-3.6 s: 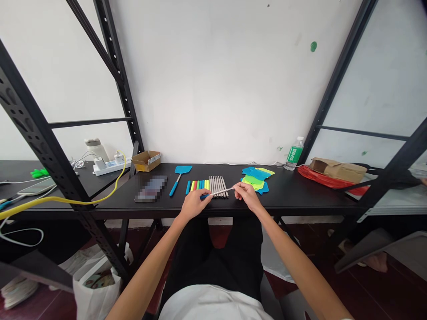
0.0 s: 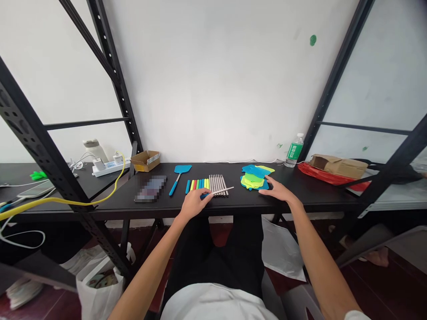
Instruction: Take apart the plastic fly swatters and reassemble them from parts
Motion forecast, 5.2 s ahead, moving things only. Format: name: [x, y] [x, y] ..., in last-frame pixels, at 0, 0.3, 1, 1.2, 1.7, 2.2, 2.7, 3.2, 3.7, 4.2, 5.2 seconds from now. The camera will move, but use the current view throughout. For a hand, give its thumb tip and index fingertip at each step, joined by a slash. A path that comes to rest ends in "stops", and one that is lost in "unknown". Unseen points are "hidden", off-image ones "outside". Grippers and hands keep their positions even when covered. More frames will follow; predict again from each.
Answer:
blue mesh swatter head: [264, 186] [263, 185] [264, 185] [265, 185] [268, 183] [299, 186] [260, 186] [260, 186] [263, 185] [267, 184] hidden

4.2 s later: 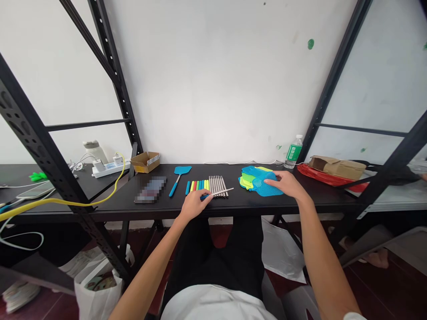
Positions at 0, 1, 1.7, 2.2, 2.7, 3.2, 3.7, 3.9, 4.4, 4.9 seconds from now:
blue mesh swatter head: [267, 185] hidden [254, 172] [249, 183] stops

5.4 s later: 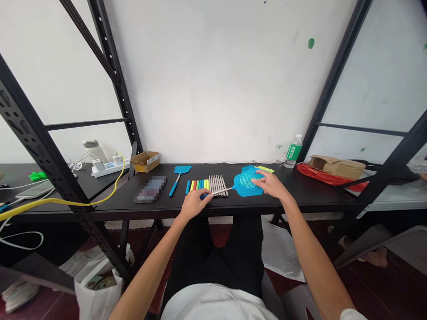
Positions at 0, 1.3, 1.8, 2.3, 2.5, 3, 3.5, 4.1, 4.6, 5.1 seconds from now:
silver metal swatter rod: [222, 191] [219, 188] [221, 189] [221, 190] [219, 189] [219, 188] [220, 189] [222, 190] [227, 180] [220, 179]
blue plastic swatter handle: [204, 196] [201, 194] [201, 195] [201, 195] [200, 195] [200, 195] [200, 194] [202, 196] [205, 186] [198, 184]
blue mesh swatter head: [249, 184] [245, 178] [247, 181] [248, 183] [247, 180] [248, 180] [246, 179] [247, 183] [255, 170] [247, 172]
left hand: [212, 194]/[212, 196] [210, 193]/[211, 195] [211, 194]/[211, 195] [211, 194]/[212, 197] [211, 193]/[211, 197] [211, 192]/[211, 197] [211, 193]/[211, 197] [212, 194]/[212, 195] [201, 184]/[200, 196] [192, 179]/[189, 192]
right hand: [252, 179]/[252, 173] [257, 174]/[256, 175] [257, 174]/[259, 181] [258, 173]/[262, 183] [259, 173]/[255, 169] [259, 174]/[255, 172] [258, 175]/[257, 178] [253, 177]/[257, 185] [264, 168]/[264, 175] unknown

